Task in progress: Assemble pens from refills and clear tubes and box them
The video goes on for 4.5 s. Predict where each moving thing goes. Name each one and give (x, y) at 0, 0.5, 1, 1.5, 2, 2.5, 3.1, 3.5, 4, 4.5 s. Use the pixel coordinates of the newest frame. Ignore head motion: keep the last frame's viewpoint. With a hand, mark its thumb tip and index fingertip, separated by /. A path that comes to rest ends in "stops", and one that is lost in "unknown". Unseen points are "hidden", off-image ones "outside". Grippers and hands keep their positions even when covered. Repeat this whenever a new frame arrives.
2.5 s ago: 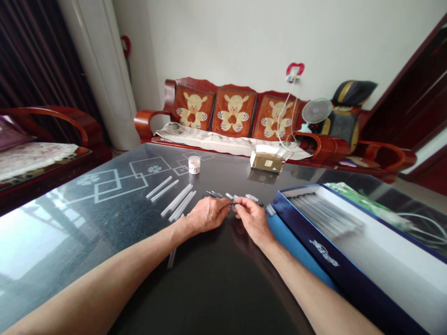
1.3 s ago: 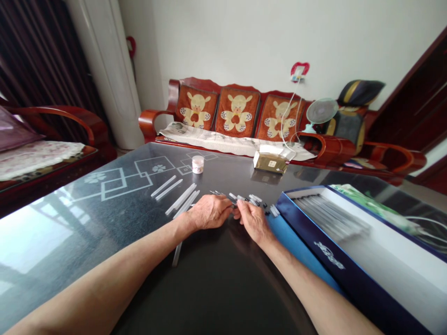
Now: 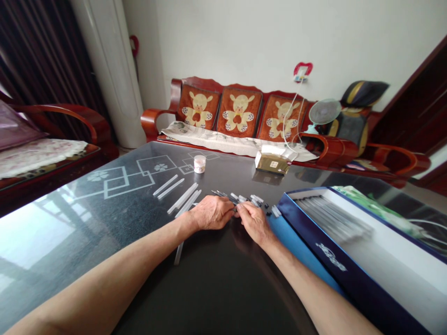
clear pen tube: (235, 208) (236, 199) (224, 188) (224, 183) (231, 197) (231, 201) (231, 204) (234, 208) (234, 208) (240, 206)
clear pen cap: hidden hidden hidden hidden hidden (252, 201) (246, 201) (244, 205) (242, 207) hidden
left hand: (232, 212)/(230, 214) (234, 193)/(228, 197) (227, 183)/(229, 188) (225, 191)/(231, 186) (229, 203)/(233, 209) (236, 207)/(242, 203) (239, 209)/(238, 216) (241, 208)/(236, 218) (236, 209)/(230, 214) (239, 211)/(232, 210)
right hand: (239, 204)/(235, 213) (247, 198)/(240, 206) (236, 204)/(229, 212) (280, 213)/(272, 211) (275, 215)/(266, 213) (259, 204)/(251, 198) (248, 205)/(245, 199) (250, 201)/(246, 199) (246, 203)/(244, 203) (244, 211)/(240, 210)

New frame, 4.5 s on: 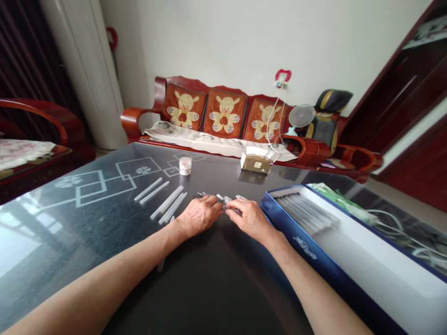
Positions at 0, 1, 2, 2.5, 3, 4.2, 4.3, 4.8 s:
clear pen tube: (148, 189) hidden (189, 173) (197, 187) (191, 191) (208, 205) stops
left hand: (223, 212)/(217, 211) (176, 174)/(180, 175) (190, 178)/(191, 165) (204, 186)/(206, 188) (195, 191)/(203, 182) (217, 204)/(228, 195) stops

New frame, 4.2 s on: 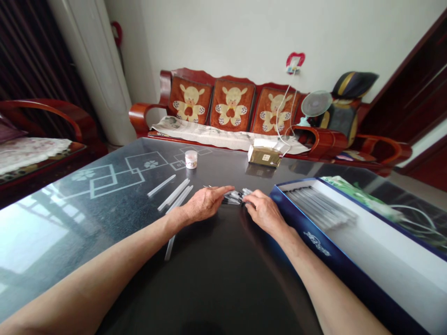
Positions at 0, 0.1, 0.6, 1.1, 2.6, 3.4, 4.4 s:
clear pen tube: (213, 197) (213, 197) (215, 199) (218, 199) (223, 201) (226, 201) (223, 182)
left hand: (223, 197)/(234, 188) (223, 197)/(234, 189) (223, 199)/(232, 191) (222, 201)/(232, 194) (225, 202)/(231, 200) (224, 203)/(230, 202) (225, 188)/(221, 194)
right hand: (249, 202)/(242, 200) (247, 204)/(241, 201) (245, 199)/(243, 198) (237, 199)/(236, 196) (235, 199)/(234, 205) (235, 203)/(233, 204) (239, 191)/(237, 198)

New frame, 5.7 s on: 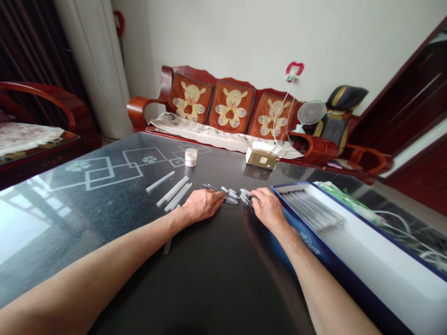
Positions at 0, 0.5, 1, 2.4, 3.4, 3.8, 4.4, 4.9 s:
clear pen tube: (218, 198) (217, 198) (216, 200) (216, 199) (221, 200) (220, 196) (223, 196) (227, 199)
left hand: (222, 199)/(223, 197) (222, 201)/(224, 197) (222, 202)/(221, 201) (222, 201)/(221, 202) (226, 200)/(223, 201) (224, 196)/(222, 199) (223, 196)/(218, 200) (228, 199)/(222, 206)
right hand: (255, 199)/(249, 194) (249, 205)/(242, 193) (249, 203)/(247, 200) (235, 193)/(237, 192) (233, 194)/(234, 194) (231, 196)/(232, 194) (232, 197)/(229, 196) (235, 196)/(232, 203)

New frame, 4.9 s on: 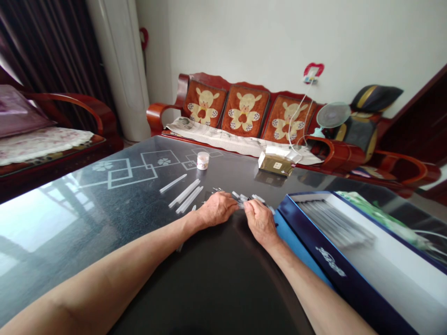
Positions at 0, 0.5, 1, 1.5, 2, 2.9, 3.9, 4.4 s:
clear pen tube: (238, 205) (240, 200) (244, 196) hidden hidden hidden hidden hidden
clear pen tube: (184, 235) (184, 235) (184, 235) (184, 235) (184, 235) (215, 218) (207, 184) (220, 192)
black pen refill: hidden hidden hidden hidden hidden (227, 199) (235, 186) (237, 194)
left hand: (239, 205)/(233, 212) (239, 203)/(233, 205) (236, 201)/(242, 185) (212, 180)/(215, 180) (194, 208)/(189, 210) (210, 210)/(213, 211) (218, 183)/(222, 179) (233, 195)/(234, 193)
right hand: (246, 203)/(243, 210) (246, 203)/(241, 197) (254, 201)/(252, 201) (359, 224)/(352, 229) (345, 211)/(344, 212) (240, 200)/(240, 202) (252, 196)/(245, 189) (242, 195)/(238, 191)

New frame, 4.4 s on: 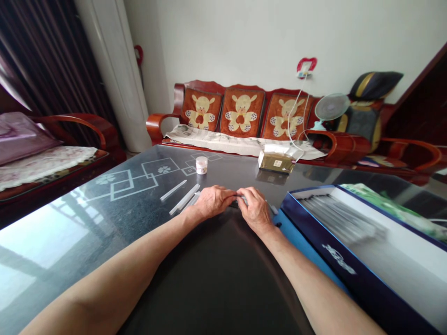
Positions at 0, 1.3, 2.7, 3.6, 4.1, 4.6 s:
right hand: (241, 196)/(237, 192) (267, 214)/(270, 215) (240, 195)/(239, 192) (239, 194)/(237, 195) (240, 196)/(239, 198) (241, 195)/(239, 203)

